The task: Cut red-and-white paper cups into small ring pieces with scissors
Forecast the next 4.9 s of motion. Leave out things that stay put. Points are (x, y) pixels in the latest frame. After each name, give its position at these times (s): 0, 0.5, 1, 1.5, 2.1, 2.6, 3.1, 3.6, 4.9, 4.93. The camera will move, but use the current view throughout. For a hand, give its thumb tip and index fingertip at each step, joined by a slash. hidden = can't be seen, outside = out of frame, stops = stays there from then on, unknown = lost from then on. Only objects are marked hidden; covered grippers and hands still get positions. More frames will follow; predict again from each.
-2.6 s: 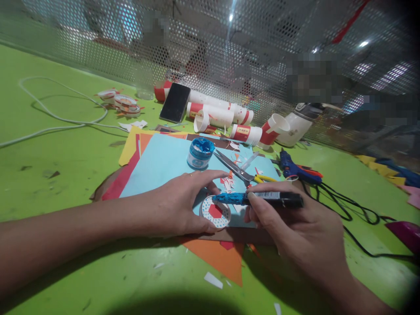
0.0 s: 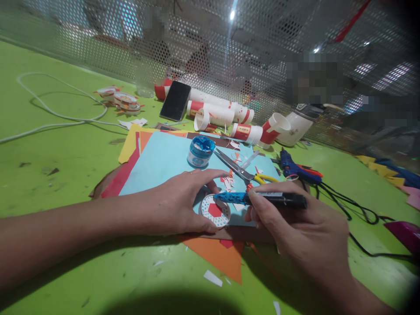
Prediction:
black marker with blue paint-covered tip: (261, 199) (260, 200) (283, 198) (264, 201) (264, 203) (262, 203) (282, 201) (266, 199) (261, 202) (261, 202)
right hand: (251, 198)/(251, 198) (251, 195)/(253, 203) (268, 191)/(271, 193) (254, 197)/(256, 202) (251, 198)/(254, 201) (252, 202)/(253, 204) (267, 198)/(269, 197) (258, 194)/(258, 196) (253, 198)/(254, 198) (253, 197)/(254, 198)

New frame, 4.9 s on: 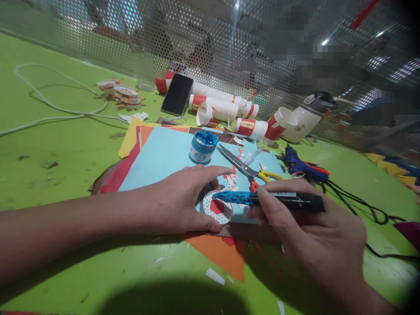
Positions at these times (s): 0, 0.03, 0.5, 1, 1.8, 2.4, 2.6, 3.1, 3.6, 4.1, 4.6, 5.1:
black marker with blue paint-covered tip: (268, 199) (268, 199) (264, 200) (263, 205) (272, 201) (266, 201) (266, 202) (266, 205) (301, 198) (275, 197) (270, 198) (268, 199)
right hand: (259, 195)/(259, 196) (258, 195)/(259, 195) (254, 197)/(256, 197) (251, 204)/(252, 205) (260, 195)/(264, 197) (254, 198)/(256, 200) (255, 200)/(257, 203) (252, 201)/(257, 209) (288, 184)/(288, 193) (265, 190)/(261, 195) (262, 191)/(255, 193) (260, 193)/(256, 195)

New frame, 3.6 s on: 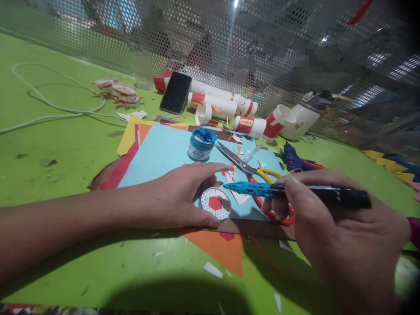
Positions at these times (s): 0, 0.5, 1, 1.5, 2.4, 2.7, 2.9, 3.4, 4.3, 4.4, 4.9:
black marker with blue paint-covered tip: (295, 192) (270, 191) (266, 193) (264, 194) (262, 197) (300, 187) (298, 187) (294, 185) (296, 162) stops
right hand: (283, 179)/(283, 188) (261, 185)/(257, 190) (258, 186)/(251, 188) (256, 188)/(252, 191) (253, 195)/(248, 197) (288, 174)/(279, 179) (289, 172)/(279, 183) (290, 171)/(281, 176) (301, 166)/(287, 157) (304, 162)/(287, 158) (314, 156)/(295, 159)

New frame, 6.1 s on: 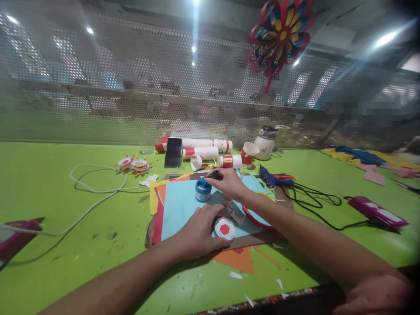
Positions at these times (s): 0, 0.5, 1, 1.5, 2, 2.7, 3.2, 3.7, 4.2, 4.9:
black marker with blue paint-covered tip: (212, 177) (215, 172) (225, 170) (226, 172) (223, 174) (228, 185) (229, 189) (222, 195) (229, 197) (253, 199)
left hand: (231, 243)/(227, 208) (231, 243)/(228, 209) (230, 244)/(229, 208) (231, 244)/(230, 208) (232, 245)/(230, 208) (231, 244)/(229, 208) (231, 244)/(227, 210) (233, 244)/(226, 220) (233, 246)/(229, 214) (232, 246)/(227, 206)
right hand: (205, 176)/(205, 174) (209, 171)/(210, 171) (224, 164)/(222, 167) (225, 166)/(229, 174) (222, 172)/(222, 172) (232, 190)/(224, 188) (236, 193)/(225, 193) (231, 206)/(219, 203) (239, 208)/(225, 203) (257, 190)/(256, 192)

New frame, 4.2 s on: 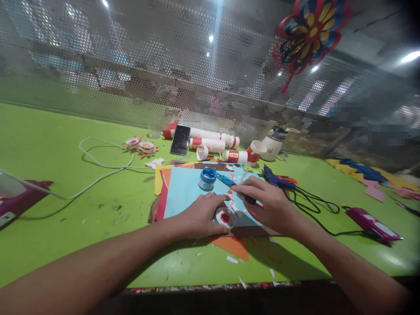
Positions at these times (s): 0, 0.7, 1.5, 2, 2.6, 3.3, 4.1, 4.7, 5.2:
black marker with blue paint-covered tip: (235, 187) (258, 192) (249, 199) (250, 203) (247, 204) (247, 204) (255, 205) (249, 205) (249, 205)
left hand: (232, 234)/(230, 205) (231, 233)/(230, 197) (226, 228)/(228, 191) stops
right hand: (244, 198)/(230, 192) (264, 184)/(262, 186) (249, 194)/(250, 199) (249, 202)/(247, 202) (246, 203)/(245, 202) (247, 204)/(246, 203) (253, 204)/(250, 203) (248, 205)/(246, 203) (247, 205)/(245, 204)

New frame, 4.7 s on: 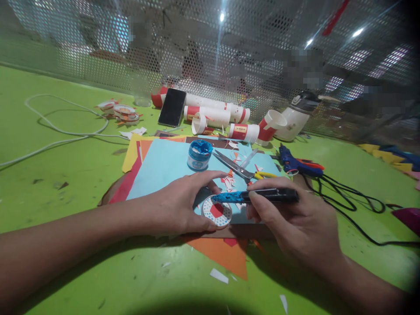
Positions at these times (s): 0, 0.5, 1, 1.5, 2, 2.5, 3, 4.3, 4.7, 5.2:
black marker with blue paint-covered tip: (255, 196) (254, 196) (250, 199) (259, 195) (255, 195) (255, 196) (265, 197) (255, 207) (282, 201) (260, 200)
right hand: (252, 195)/(250, 192) (251, 196)/(249, 193) (243, 200)/(243, 196) (255, 193)/(254, 192) (252, 195)/(250, 194) (249, 195)/(250, 196) (261, 193)/(261, 195) (245, 207)/(251, 210) (267, 194)/(271, 197) (257, 196)/(257, 200)

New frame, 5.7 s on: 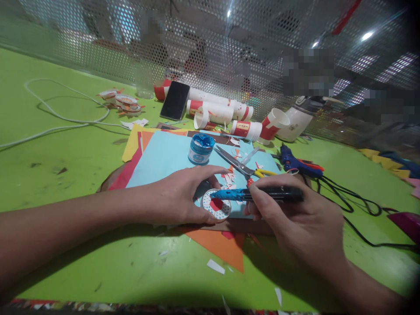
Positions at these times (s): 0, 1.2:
black marker with blue paint-covered tip: (257, 194) (273, 185)
right hand: (252, 192)/(252, 192) (266, 177)/(268, 187)

